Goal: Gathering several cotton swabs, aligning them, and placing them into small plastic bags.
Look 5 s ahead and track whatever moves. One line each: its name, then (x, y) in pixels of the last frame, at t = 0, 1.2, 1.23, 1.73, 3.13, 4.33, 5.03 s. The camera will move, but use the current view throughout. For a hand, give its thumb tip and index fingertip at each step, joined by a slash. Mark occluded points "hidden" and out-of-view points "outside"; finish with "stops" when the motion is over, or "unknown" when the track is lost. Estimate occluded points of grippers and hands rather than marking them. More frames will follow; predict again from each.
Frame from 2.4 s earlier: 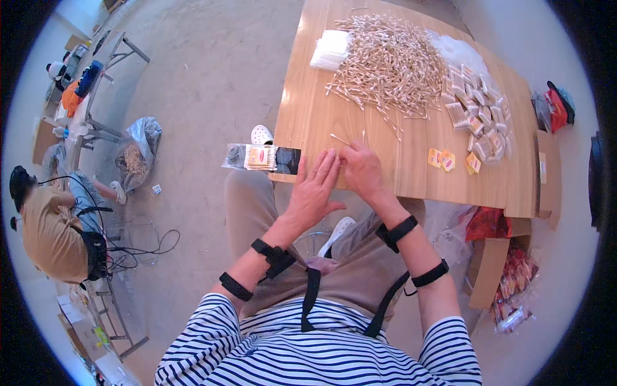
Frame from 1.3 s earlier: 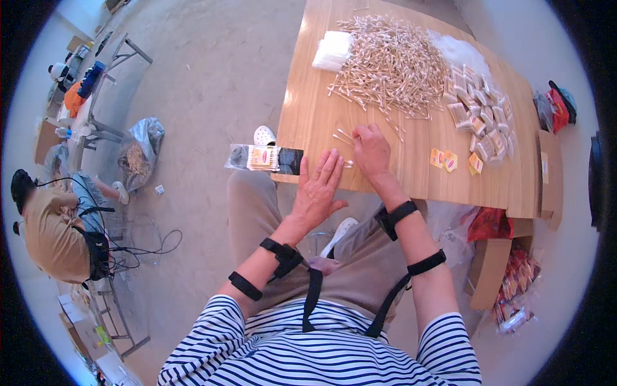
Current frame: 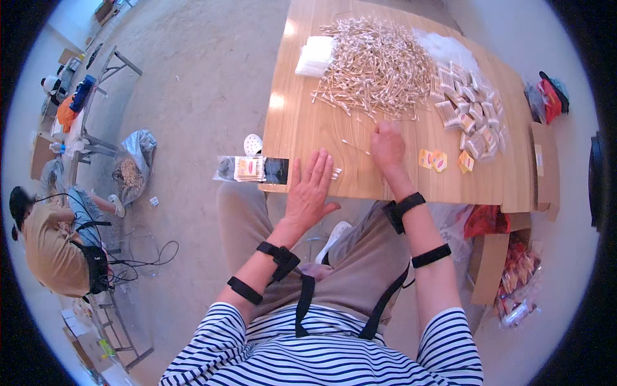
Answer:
right hand: (376, 134)/(380, 131) (352, 113)/(354, 108) (354, 114)/(355, 110) (354, 142)/(354, 142) (364, 126)/(362, 123) (341, 141)/(341, 141) (367, 132)/(366, 131)

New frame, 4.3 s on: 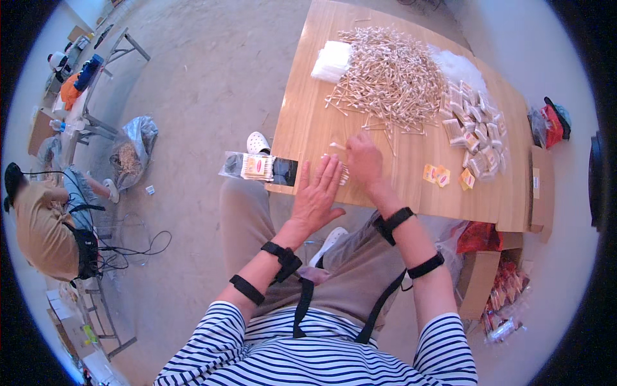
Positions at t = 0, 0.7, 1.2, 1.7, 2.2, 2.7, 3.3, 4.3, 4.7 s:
right hand: (351, 148)/(351, 148) (377, 142)/(376, 140) (372, 142)/(373, 136) (371, 145)/(372, 142) (366, 158)/(366, 156) (354, 160)/(355, 157) (370, 153)/(368, 152) (346, 153)/(347, 150) (359, 147)/(365, 127)

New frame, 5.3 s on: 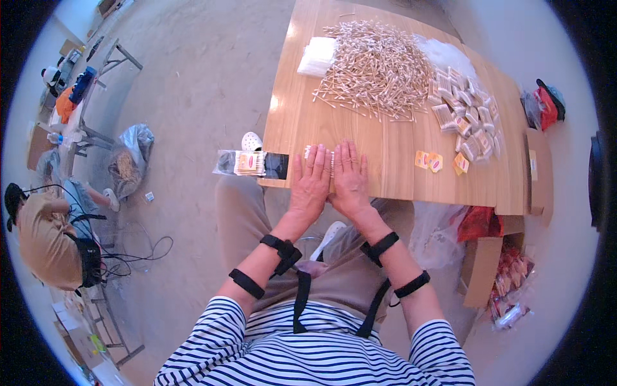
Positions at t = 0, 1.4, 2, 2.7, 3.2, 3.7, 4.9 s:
left hand: (324, 180)/(327, 152) (299, 141)/(313, 134) (298, 142)/(311, 134) (307, 184)/(314, 151) (305, 184)/(311, 151) (305, 182)/(311, 151) (251, 174)/(252, 177)
right hand: (332, 184)/(338, 147) (310, 192)/(323, 152) (312, 184)/(323, 149) (317, 183)/(323, 150) (324, 194)/(339, 151) (318, 184)/(319, 151) (309, 197)/(319, 153)

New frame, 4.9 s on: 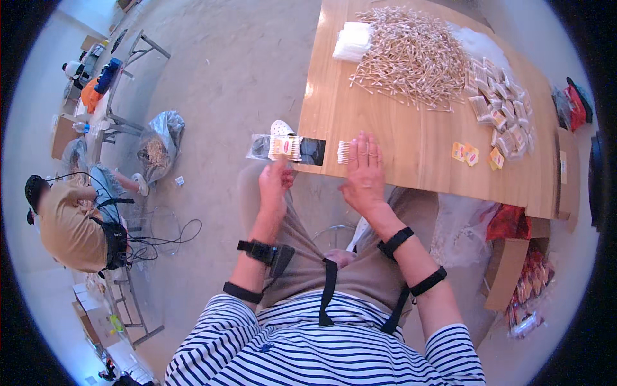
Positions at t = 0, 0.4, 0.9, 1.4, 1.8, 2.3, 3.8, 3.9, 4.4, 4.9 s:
small bunch of wooden cotton swabs: (351, 152) (352, 154) (348, 154) (310, 151) (305, 149) (308, 148) (308, 148) (308, 147) (310, 149) hidden
left hand: (285, 160)/(287, 163) (276, 136)/(283, 140) (281, 139)/(288, 141) (281, 140)/(287, 141) (281, 139)/(285, 139) (281, 136)/(284, 136) (274, 135)/(280, 136) stops
right hand: (344, 184)/(356, 140) (346, 186)/(358, 142) (340, 188)/(353, 140) (313, 181)/(319, 137) (303, 178)/(314, 135) (305, 179)/(323, 129) (302, 180)/(319, 132) (302, 180)/(319, 131) (312, 179)/(322, 132) (309, 174)/(314, 131)

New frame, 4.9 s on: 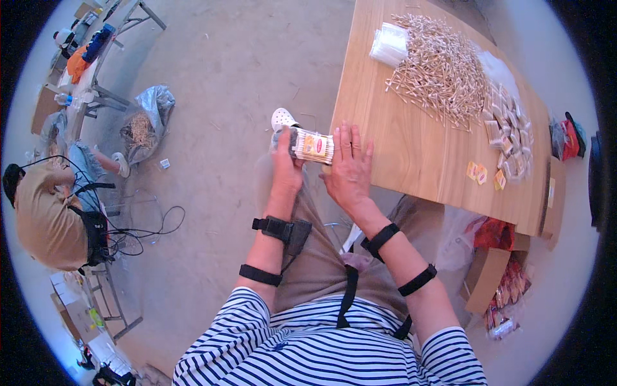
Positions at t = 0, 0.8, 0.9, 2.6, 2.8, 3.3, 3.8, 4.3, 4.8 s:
left hand: (285, 129)/(291, 128) (291, 129)/(295, 127) (291, 129)/(295, 127) (289, 128)/(292, 126) (289, 128)/(291, 127) (289, 128)/(291, 127) (301, 130)/(297, 130) (304, 134)/(304, 133) (306, 134)/(306, 134)
right hand: (323, 175)/(338, 131) (326, 172)/(335, 129) (327, 172)/(335, 129) (330, 173)/(333, 132) (330, 174)/(332, 130) (317, 181)/(334, 138) (323, 173)/(334, 135) (319, 163)/(324, 135) (320, 176)/(325, 144)

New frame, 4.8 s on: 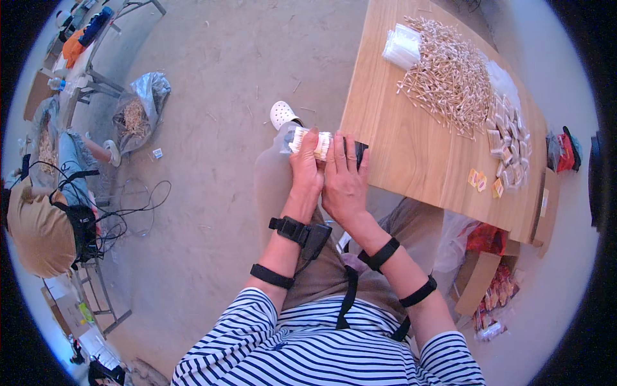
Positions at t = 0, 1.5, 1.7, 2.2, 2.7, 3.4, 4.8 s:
small clear plastic bag of cotton swabs with yellow label: (311, 144) (294, 158) (324, 170) (362, 191) (372, 199) (368, 196) (361, 184)
left hand: (313, 131)/(312, 131) (290, 140)/(300, 144) (327, 148)/(330, 150) (364, 166)/(371, 168) (377, 175)/(382, 178) (371, 172)/(380, 178) (363, 165)/(367, 161)
right hand: (326, 175)/(333, 143) (328, 170)/(338, 155) (356, 181)/(364, 174) (395, 193)/(395, 195) (402, 196)/(399, 201) (400, 190)/(400, 193) (387, 195)/(384, 196)

